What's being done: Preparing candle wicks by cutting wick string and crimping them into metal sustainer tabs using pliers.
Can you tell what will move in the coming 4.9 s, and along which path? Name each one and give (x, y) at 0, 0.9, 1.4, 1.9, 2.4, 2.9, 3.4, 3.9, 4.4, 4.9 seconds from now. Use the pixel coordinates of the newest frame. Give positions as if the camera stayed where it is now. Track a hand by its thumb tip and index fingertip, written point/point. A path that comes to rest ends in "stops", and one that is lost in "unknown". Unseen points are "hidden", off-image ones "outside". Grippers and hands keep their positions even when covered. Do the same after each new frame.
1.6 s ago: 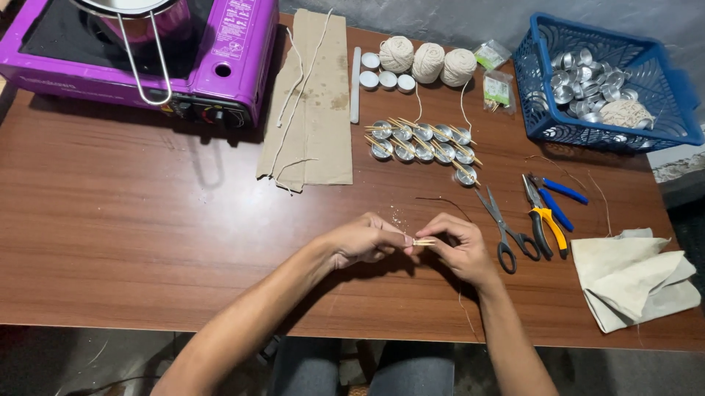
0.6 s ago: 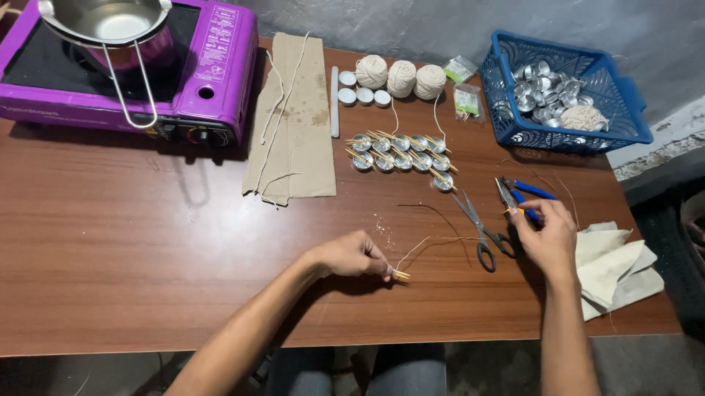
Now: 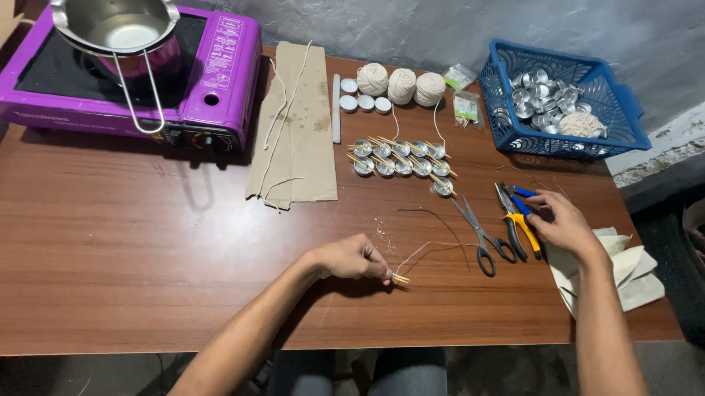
small bundle of wooden toothpicks: (399, 278) (400, 273) (400, 272) (401, 274) (399, 272) (398, 268) (391, 240) (392, 240) (395, 238) (391, 226)
blue-handled wire cutters: (524, 198) (500, 237) (437, 271) (431, 270) (432, 268) (455, 253) (436, 268) (433, 274) stops
length of thin copper wire: (432, 243) (431, 238) (430, 237) (431, 240) (427, 235) (428, 225) (428, 225) (444, 196) (482, 174) (494, 177)
left hand: (388, 274)/(389, 285) (389, 268)/(391, 280) (389, 269)/(393, 277) (391, 269)/(395, 276) (388, 269)/(390, 276) (387, 265)/(393, 271) (385, 239)/(385, 254) (385, 240)/(388, 247) (389, 239)/(393, 249) (384, 229)/(391, 228)
right hand: (530, 218)/(526, 204) (502, 238)/(496, 246) (432, 272)/(455, 279) (430, 270)/(450, 277) (425, 271)/(445, 284) (453, 260)/(467, 268) (442, 257)/(444, 250) (479, 205)/(480, 199) (510, 181)/(510, 175) (397, 238)/(396, 219)

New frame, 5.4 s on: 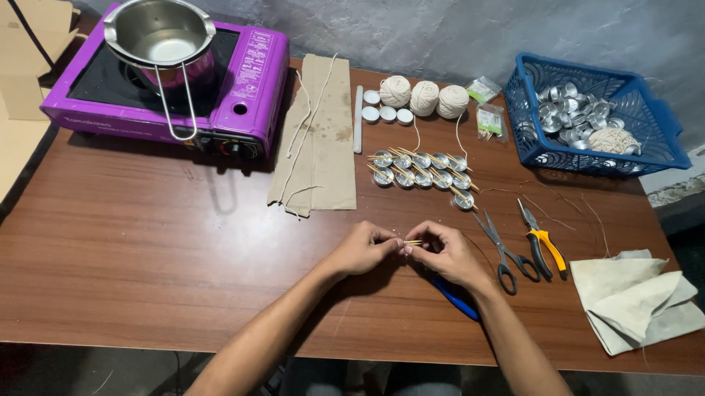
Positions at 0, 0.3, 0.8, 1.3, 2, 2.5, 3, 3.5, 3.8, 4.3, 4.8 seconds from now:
right hand: (406, 253)/(405, 241) (403, 258)/(405, 246) (409, 262)/(410, 254) (411, 251)/(407, 241) (409, 249)/(406, 247) (413, 245)/(408, 237) stops

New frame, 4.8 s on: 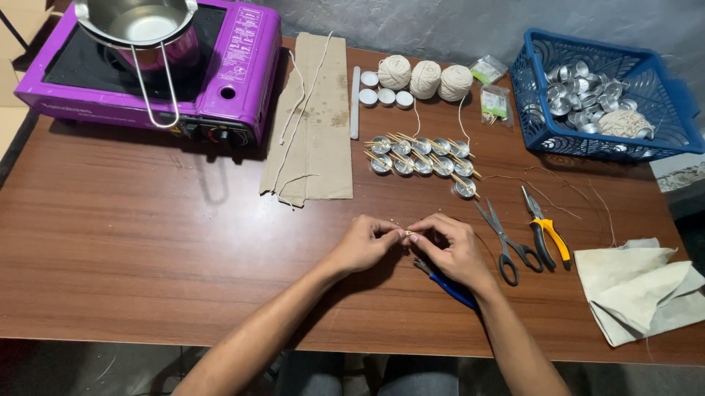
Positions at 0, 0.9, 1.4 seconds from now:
blue-handled wire cutters: (446, 283) (453, 276) (547, 208)
left hand: (404, 234)/(412, 235) (394, 226)/(398, 232) (391, 227)/(397, 225)
right hand: (412, 236)/(408, 230) (450, 290)/(454, 274) (537, 215)/(551, 217)

